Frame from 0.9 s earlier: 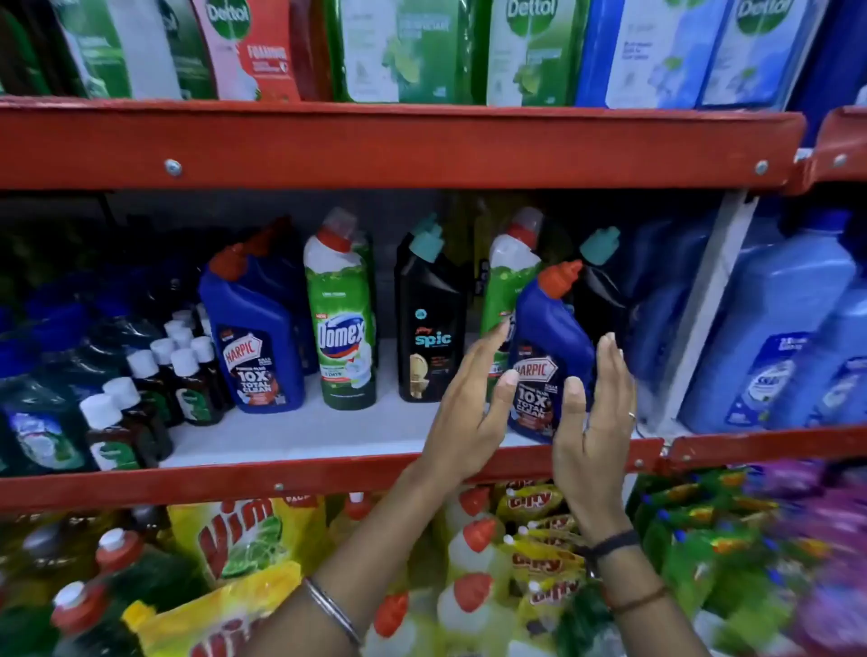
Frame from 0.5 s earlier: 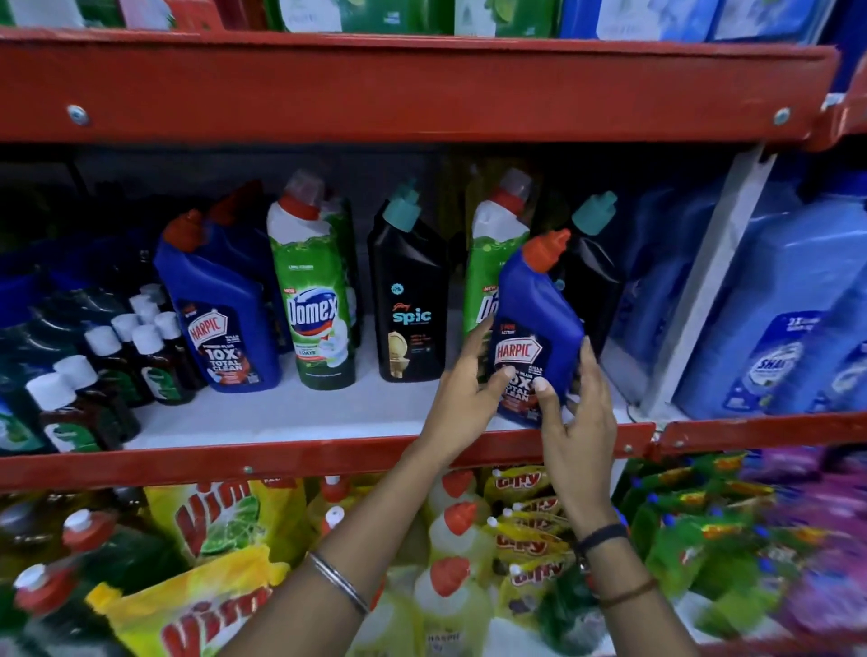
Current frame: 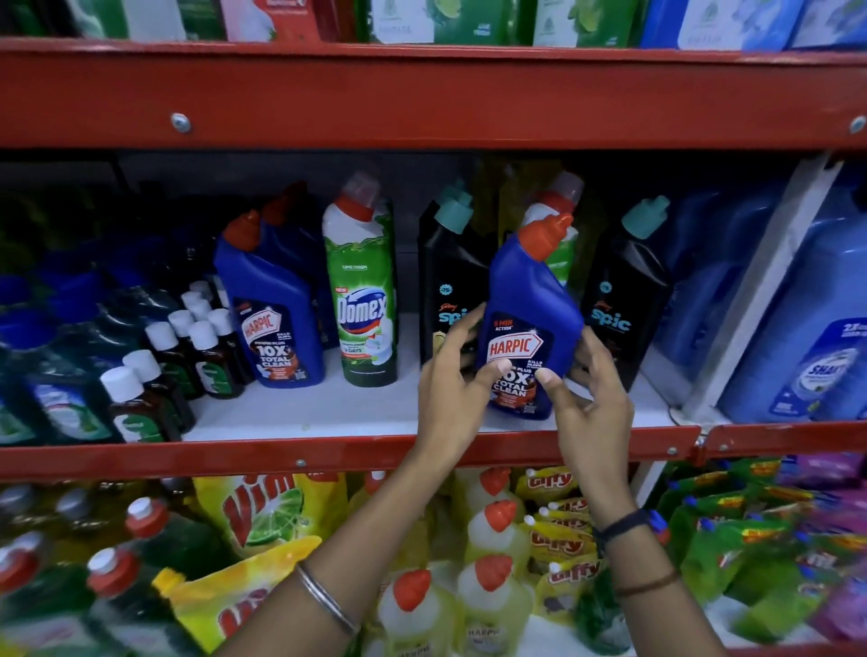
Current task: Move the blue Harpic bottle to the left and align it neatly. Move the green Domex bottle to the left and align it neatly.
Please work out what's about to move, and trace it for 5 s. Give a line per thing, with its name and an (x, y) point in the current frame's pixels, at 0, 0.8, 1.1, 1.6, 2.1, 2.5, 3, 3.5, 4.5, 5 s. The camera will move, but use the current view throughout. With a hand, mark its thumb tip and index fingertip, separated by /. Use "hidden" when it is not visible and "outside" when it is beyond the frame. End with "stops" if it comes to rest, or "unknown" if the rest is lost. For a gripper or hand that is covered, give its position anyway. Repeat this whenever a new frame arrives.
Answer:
blue Harpic bottle: (528, 325) (264, 335) (255, 340) (236, 342) stops
green Domex bottle: (555, 244) (555, 244) (555, 244) (555, 244) (537, 282) (545, 275) (495, 289) (368, 307) (347, 314) (347, 314)
left hand: (503, 363)/(485, 308) (235, 377)/(203, 325) (221, 380)/(185, 324) (224, 376)/(184, 333) (514, 349)/(500, 298) (529, 353)/(509, 287) (459, 358)/(446, 283) (340, 369)/(320, 304) (402, 368)/(383, 317) (582, 330)/(568, 300)
right hand: (541, 367)/(573, 323) (273, 380)/(299, 334) (263, 381)/(293, 337) (312, 370)/(327, 332) (571, 324)/(580, 302) (551, 329)/(553, 295) (498, 339)/(516, 302) (378, 353)/(393, 319) (465, 333)/(486, 293) (618, 334)/(667, 309)

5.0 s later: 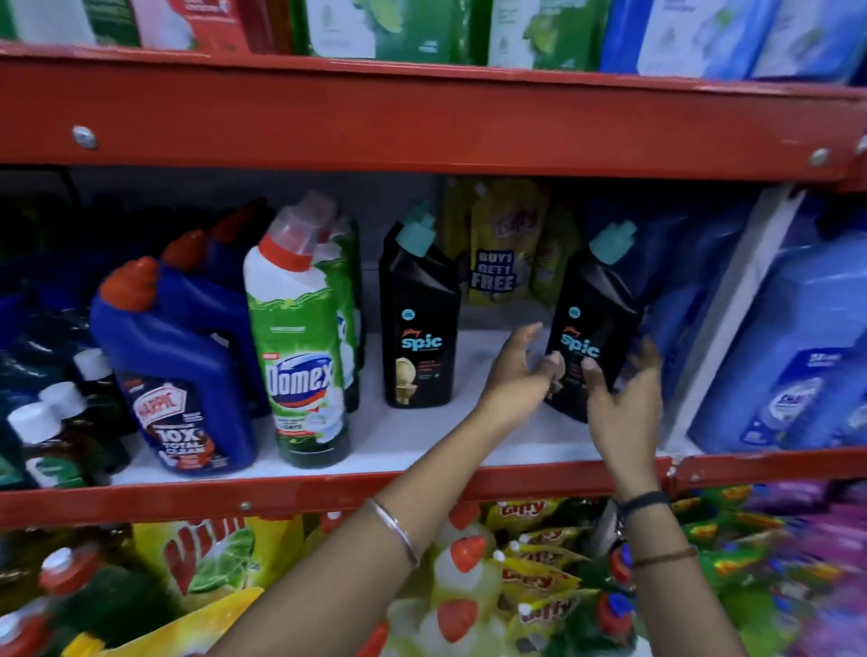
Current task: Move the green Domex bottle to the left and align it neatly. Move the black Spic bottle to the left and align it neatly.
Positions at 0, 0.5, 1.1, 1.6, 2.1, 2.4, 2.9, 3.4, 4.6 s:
black Spic bottle: (593, 325) (572, 327) (436, 345) (428, 350) stops
left hand: (552, 357)/(538, 324) (543, 372)/(533, 330) (411, 405)/(390, 344) (405, 392)/(374, 335) (375, 385)/(366, 334) (341, 400)/(357, 355) (223, 410)/(249, 354) (220, 408)/(257, 352) (4, 423)/(101, 359)
right hand: (587, 361)/(637, 335) (581, 366)/(607, 329) (447, 394)/(461, 348) (467, 379)/(466, 351) (485, 385)/(458, 360) (476, 395)/(466, 366) (328, 401)/(310, 371) (349, 398)/(329, 371) (199, 419)/(232, 376)

